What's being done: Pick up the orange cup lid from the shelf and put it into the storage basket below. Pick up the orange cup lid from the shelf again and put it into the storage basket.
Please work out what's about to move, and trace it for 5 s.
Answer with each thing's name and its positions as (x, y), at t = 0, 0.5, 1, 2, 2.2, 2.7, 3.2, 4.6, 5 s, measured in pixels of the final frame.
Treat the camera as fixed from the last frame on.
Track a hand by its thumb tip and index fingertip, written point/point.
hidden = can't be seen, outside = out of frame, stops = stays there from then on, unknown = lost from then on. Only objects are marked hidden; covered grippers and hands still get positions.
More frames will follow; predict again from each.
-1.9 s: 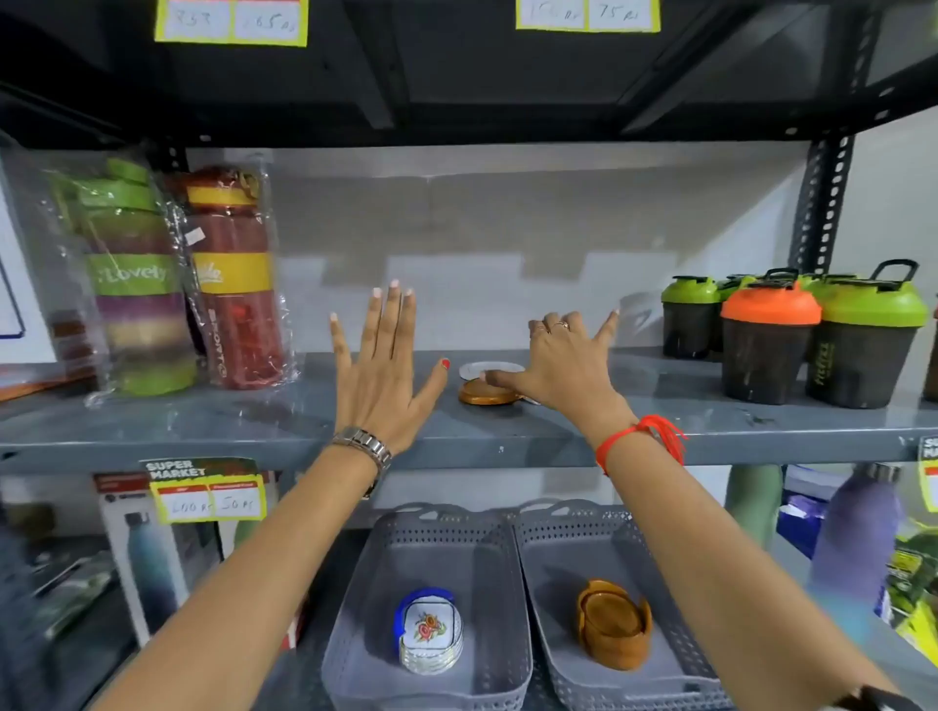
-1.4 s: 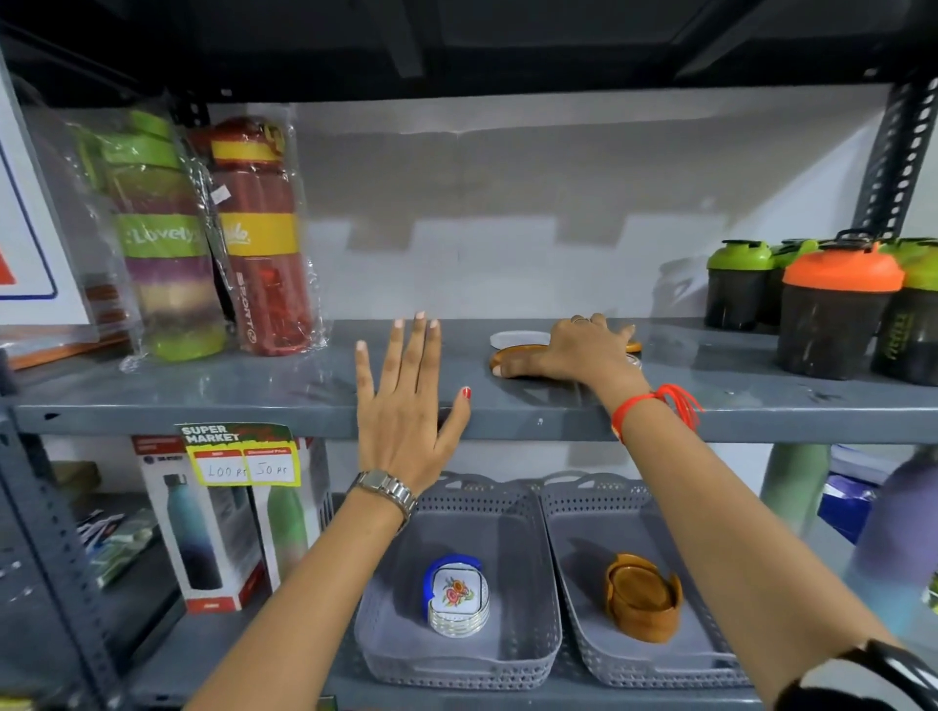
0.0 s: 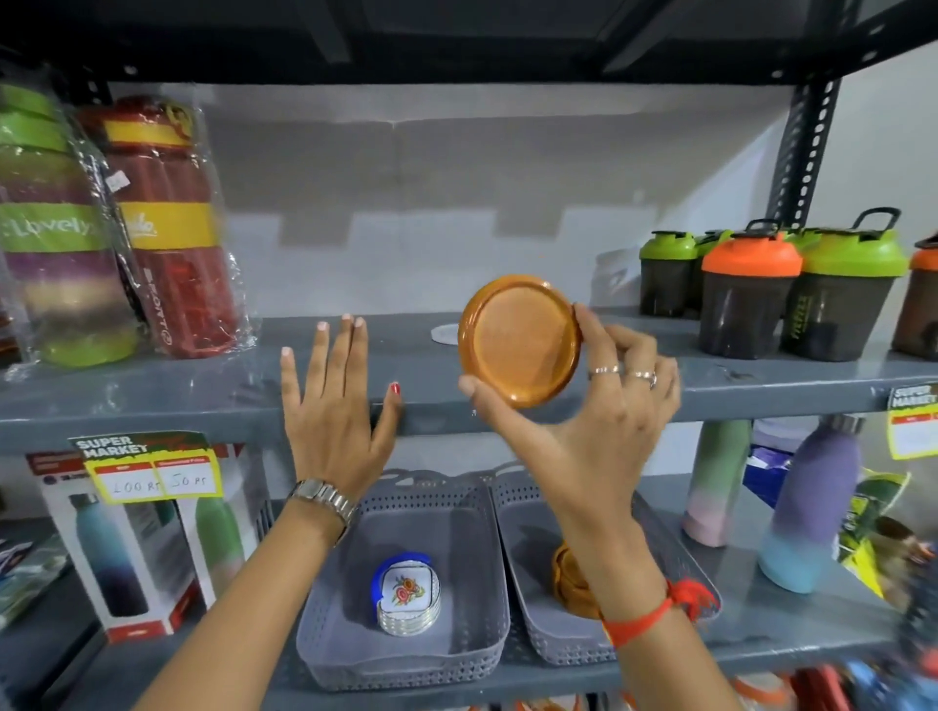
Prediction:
orange round lid: (519, 340) (571, 541) (580, 550) (584, 561) (584, 561) (584, 561) (584, 561) hidden hidden
orange round lid: (543, 338) (543, 338) (543, 338) (543, 338) (543, 338) (537, 333) (523, 262) (521, 529) (588, 552)
left hand: (391, 373)/(351, 317) (403, 392)/(372, 334) (406, 397)/(374, 339) stops
right hand: (472, 374)/(575, 316) (540, 549)/(607, 541) (559, 561)/(607, 559) (608, 322)/(598, 304) (538, 307)/(568, 291) (503, 337)/(555, 333) (495, 286)/(566, 263) (497, 564)/(554, 508) (570, 558)/(620, 544)

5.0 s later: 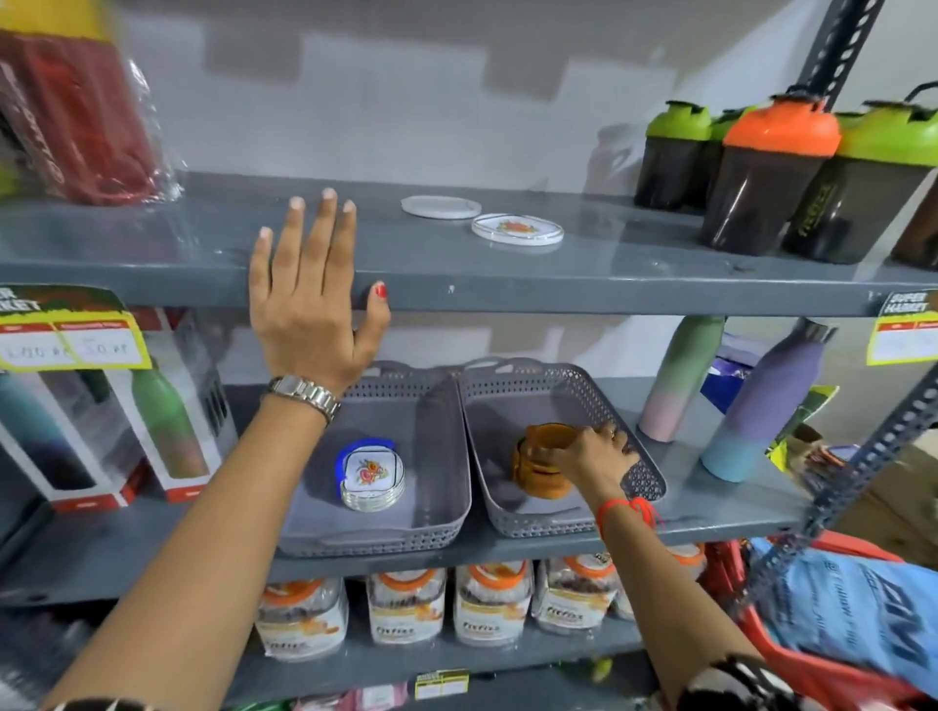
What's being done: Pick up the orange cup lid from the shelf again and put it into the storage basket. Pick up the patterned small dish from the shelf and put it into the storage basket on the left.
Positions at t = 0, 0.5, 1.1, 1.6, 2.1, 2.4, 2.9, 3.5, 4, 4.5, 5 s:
white floral patterned coaster dish: (517, 229) (517, 229) (517, 229) (510, 224) (506, 183) (488, 80) outside (415, 428) (372, 469) (358, 462) (357, 463)
right hand: (533, 448)/(582, 437) (526, 454)/(575, 447) (594, 277)/(569, 264) (487, 234)/(556, 217) (468, 208)/(554, 188) (426, 144)/(564, 77) outside (387, 465)/(447, 423) (346, 493)/(410, 466) (332, 476)/(395, 420) (446, 200)/(439, 205)

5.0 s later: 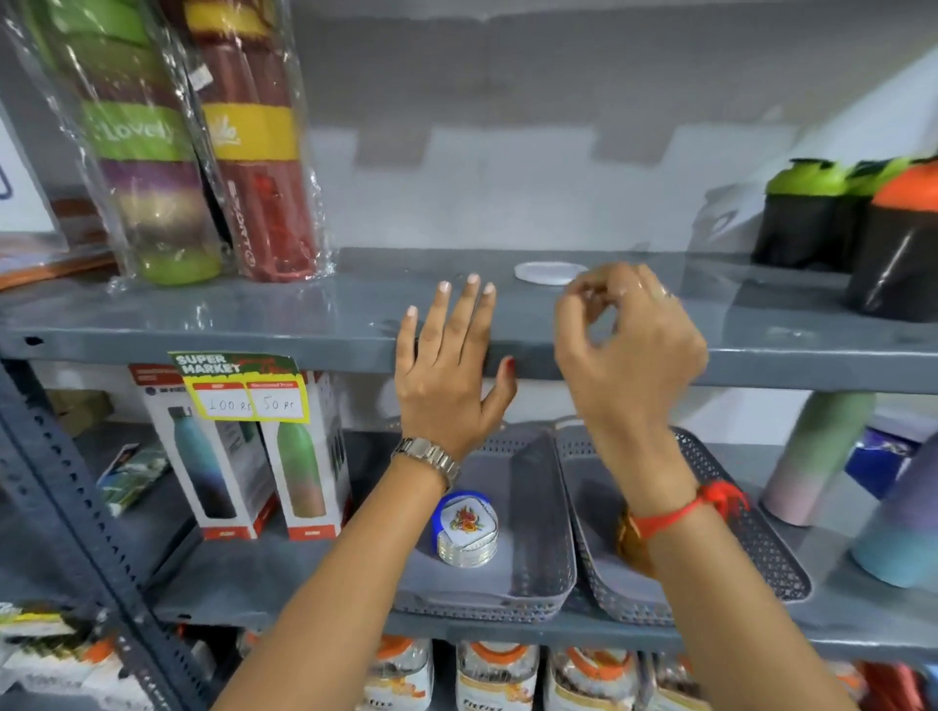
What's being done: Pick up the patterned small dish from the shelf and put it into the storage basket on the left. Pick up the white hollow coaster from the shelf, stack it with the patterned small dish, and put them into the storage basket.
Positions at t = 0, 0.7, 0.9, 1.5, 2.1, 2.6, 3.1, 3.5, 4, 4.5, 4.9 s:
white perforated floral coaster: (551, 273) (546, 272) (546, 270) (584, 189) (627, 146) (609, 282) (598, 364) (510, 520) (477, 527) stops
right hand: (585, 283)/(574, 286) (516, 274)/(571, 274) (515, 275)/(574, 267) (527, 235)/(654, 146) (549, 227)/(699, 98) unknown

